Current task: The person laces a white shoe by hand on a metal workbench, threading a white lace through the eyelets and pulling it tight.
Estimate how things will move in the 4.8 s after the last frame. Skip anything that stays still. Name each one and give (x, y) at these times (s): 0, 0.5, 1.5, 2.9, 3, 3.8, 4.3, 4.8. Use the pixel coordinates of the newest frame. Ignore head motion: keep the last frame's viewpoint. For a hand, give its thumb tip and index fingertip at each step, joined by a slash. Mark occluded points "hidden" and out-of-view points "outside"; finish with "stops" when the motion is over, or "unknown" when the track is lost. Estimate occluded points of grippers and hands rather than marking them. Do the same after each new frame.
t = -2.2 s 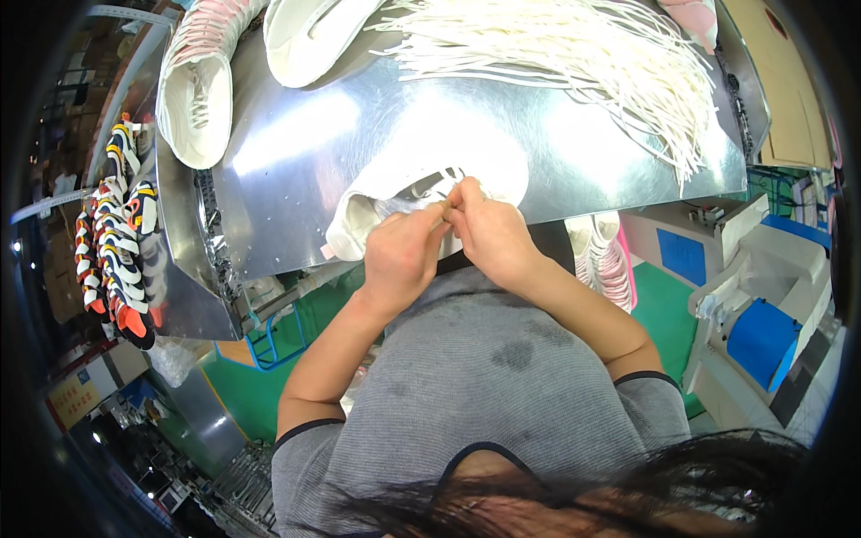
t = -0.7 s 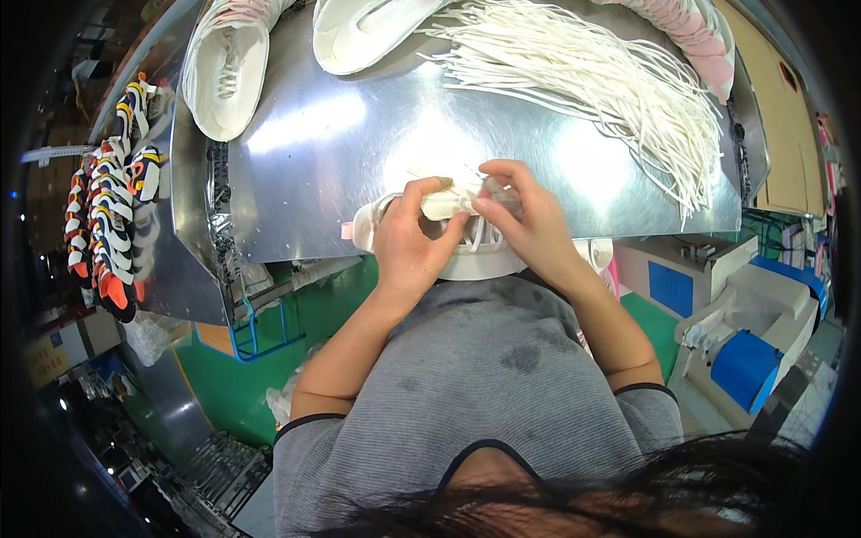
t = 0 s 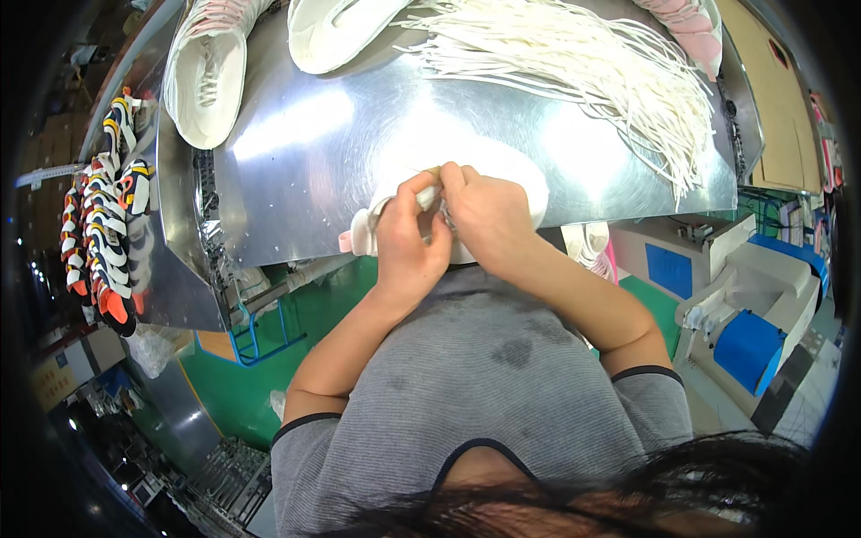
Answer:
white shoe upper: (451, 199) (447, 199) (436, 132) (430, 152) (430, 152) (425, 169) (445, 187) (434, 197)
white shoelace: (445, 213) (474, 191) (467, 155) (464, 154) (464, 154) (452, 211) (489, 197) (462, 199)
small lacing hook tool: (494, 197) (513, 196) hidden (481, 192) (482, 192) (615, 116) (734, 56) (487, 157)
left hand: (443, 212)/(437, 177) (427, 188)/(414, 155) (456, 172)/(448, 149) (452, 183)/(435, 174) (452, 184)/(436, 174) (438, 219)/(441, 213) (454, 227)/(453, 221) (438, 181)/(423, 143)
right hand: (453, 207)/(454, 188) (499, 209)/(513, 190) (477, 250)/(471, 248) (485, 195)/(491, 193) (485, 195)/(491, 194) (462, 205)/(462, 189) (623, 46)/(611, 30) (460, 176)/(460, 169)

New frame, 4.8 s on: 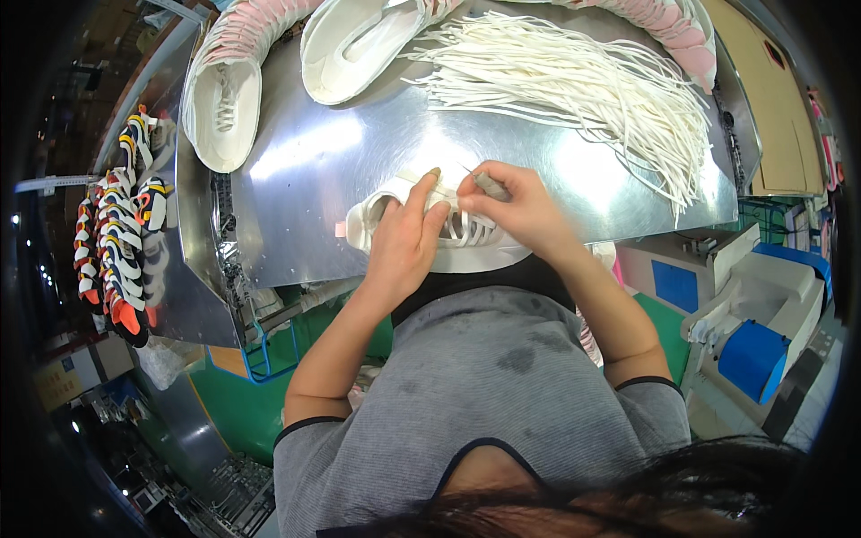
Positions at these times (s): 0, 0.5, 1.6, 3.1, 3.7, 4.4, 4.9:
white shoe upper: (441, 225) (439, 231) (443, 226) (440, 201) (436, 195) (446, 208) (445, 240)
white shoelace: (467, 226) (472, 226) (471, 219) (460, 193) (459, 191) (464, 204) (473, 244)
small lacing hook tool: (490, 186) (500, 199) (511, 193) (480, 214) (482, 238) (488, 214) (491, 197)
left hand: (445, 209)/(430, 173) (462, 218)/(443, 182) (443, 222)/(424, 178) (444, 241)/(436, 219) (445, 234)/(434, 217) (451, 257)/(454, 230) (444, 269)/(455, 262)
right hand: (464, 204)/(464, 198) (486, 206)/(492, 195) (494, 192)/(498, 183) (452, 216)/(455, 218) (475, 239)/(484, 236) (466, 241)/(476, 241) (477, 203)/(481, 191)

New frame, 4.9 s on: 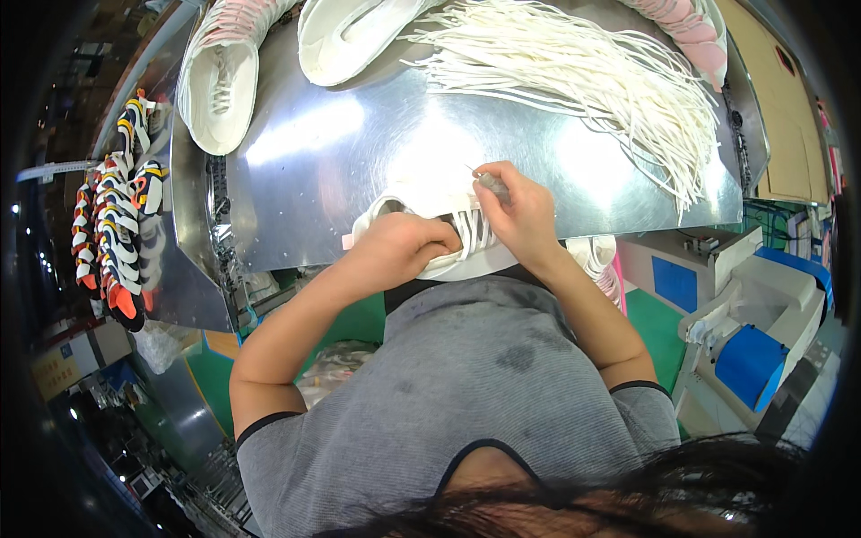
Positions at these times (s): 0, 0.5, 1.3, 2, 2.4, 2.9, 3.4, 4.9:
white shoe upper: (441, 226) (437, 226) (406, 226) (215, 109) stops
white shoe upper: (354, 36) (354, 36) (354, 36) (354, 36) (356, 22) (318, 99) (306, 116) (386, 170)
white shoelace: (470, 231) (460, 225) (440, 211) (215, 108) stops
white shoelace: hidden hidden hidden hidden hidden hidden (467, 19) (454, 208)
small lacing hook tool: (491, 183) (476, 193) (459, 157) (541, 153) (498, 68) (501, 44) (504, 10) (463, 168)
stack of white and pink shoe uppers: hidden outside outside outside outside (358, 3) (323, 58) (323, 58)
left hand: (440, 256)/(451, 249) (433, 231)/(434, 209) (360, 239)/(385, 216) (263, 60)/(240, 59) outside (350, 70)/(373, 29) (291, 132)/(258, 109) (397, 155)/(421, 166)
right hand: (476, 189)/(480, 177) (456, 202)/(460, 186) (444, 159)/(435, 159) (515, 147)/(516, 142) (485, 65)/(486, 54) (506, 22)/(513, 19) (463, 14)/(468, 16) (436, 170)/(432, 173)

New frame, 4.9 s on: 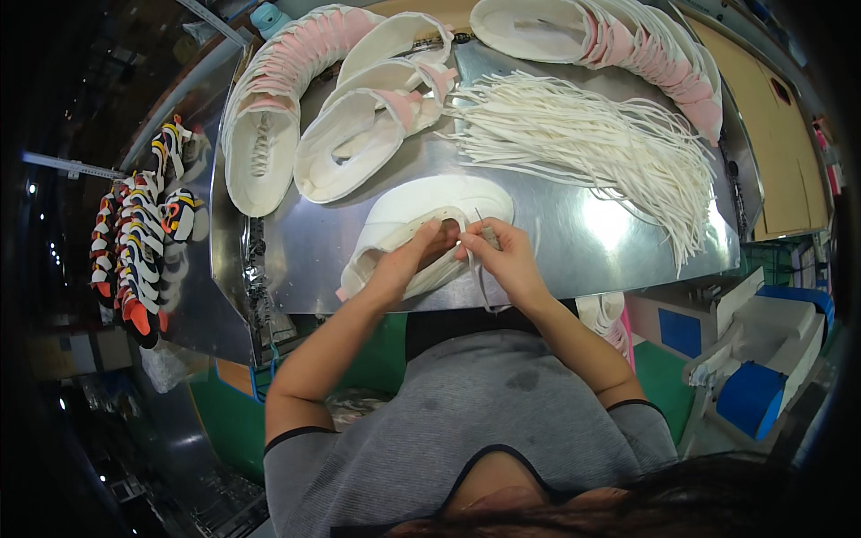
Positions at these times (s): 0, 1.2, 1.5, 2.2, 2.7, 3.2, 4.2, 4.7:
white shoe upper: (420, 231) (432, 246) (434, 281) (431, 240) (443, 208) (436, 235) (439, 237) (447, 252)
white shoelace: (479, 269) (480, 275) (490, 293) (478, 264) (486, 228) (505, 286) (491, 262) (497, 278)
small lacing hook tool: (488, 234) (494, 260) (506, 245) (534, 210) (511, 260) (554, 294) (503, 255) (513, 243)
left hand: (432, 220)/(450, 230) (453, 249)/(457, 238) (466, 272)/(467, 248) (434, 254)/(434, 238) (437, 254)/(439, 236) (438, 261)/(436, 243) (466, 243)/(459, 240) (474, 266)/(471, 251)
right hand: (465, 236)/(462, 237) (487, 264)/(487, 255) (479, 256)/(482, 247) (497, 218)/(510, 200) (488, 276)/(493, 276) (529, 301)/(527, 297) (497, 256)/(502, 248) (497, 261)/(501, 254)

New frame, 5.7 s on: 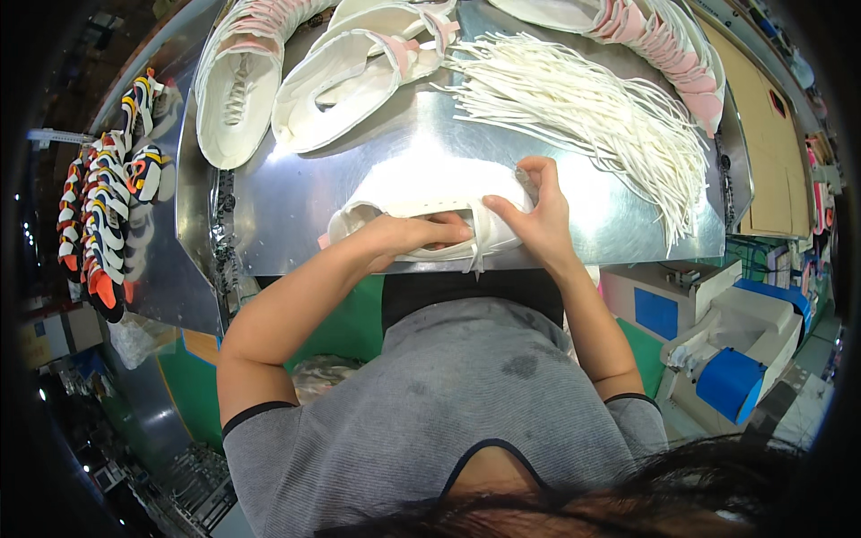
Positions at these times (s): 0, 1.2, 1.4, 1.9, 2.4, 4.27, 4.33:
white shoe upper: (430, 208) (468, 199) (487, 203) (493, 183) (454, 208) (470, 199) (470, 200)
white shoelace: (479, 235) (438, 215) (321, 210) (513, 195) (489, 207) (504, 221) (505, 222)
small lacing hook tool: (530, 182) (559, 185) (574, 189) (583, 196) (524, 184) hidden hidden
left hand: (469, 232)/(463, 231) (287, 180)/(287, 179) (199, 196)/(199, 196) (484, 170)/(484, 162) (454, 190)/(451, 198) (491, 205)/(487, 185) (491, 205)/(489, 184)
right hand: (483, 200)/(520, 166) (524, 193)/(538, 180) (542, 195)/(551, 181) (552, 191)/(551, 176) (500, 186)/(502, 175) (507, 175)/(504, 167) (507, 174)/(506, 166)

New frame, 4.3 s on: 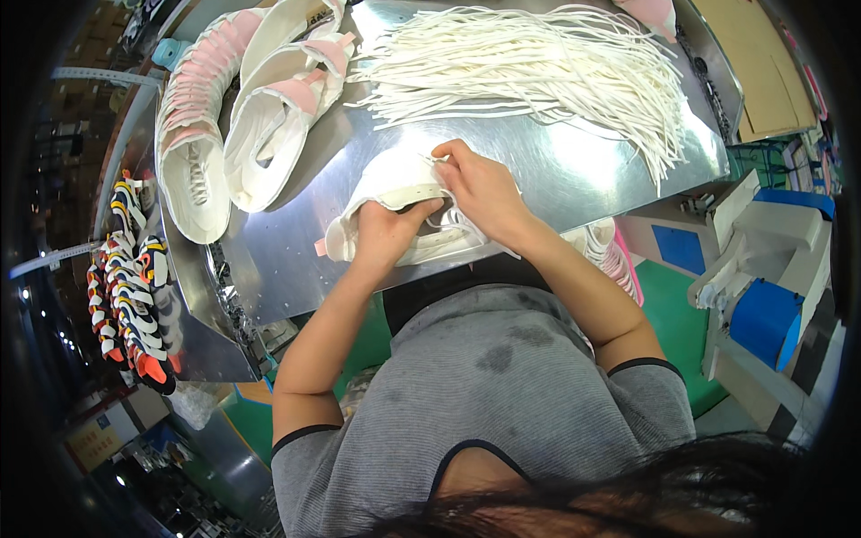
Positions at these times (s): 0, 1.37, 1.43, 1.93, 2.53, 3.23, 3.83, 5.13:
white shoe upper: (408, 208) (423, 207) (421, 207) (414, 217) (418, 217) (417, 230) (412, 251) (418, 239)
white shoelace: (455, 215) (438, 205) (437, 205) (435, 225) (437, 244) (447, 240) (446, 245) hidden
small lacing hook tool: hidden hidden hidden hidden hidden (500, 191) (456, 205) hidden
left hand: (436, 203)/(429, 181) (439, 241)/(426, 232) (441, 243)/(430, 234) (437, 250)/(428, 246) (439, 256)/(429, 254) (449, 265)/(438, 261) (426, 236)/(411, 212) (423, 234)/(403, 224)
right hand: (438, 167)/(439, 157) (454, 234)/(458, 226) (452, 234)/(455, 224) (447, 231)/(443, 219) (439, 248)/(418, 230) (455, 210)/(444, 190) (437, 217)/(436, 204) unknown

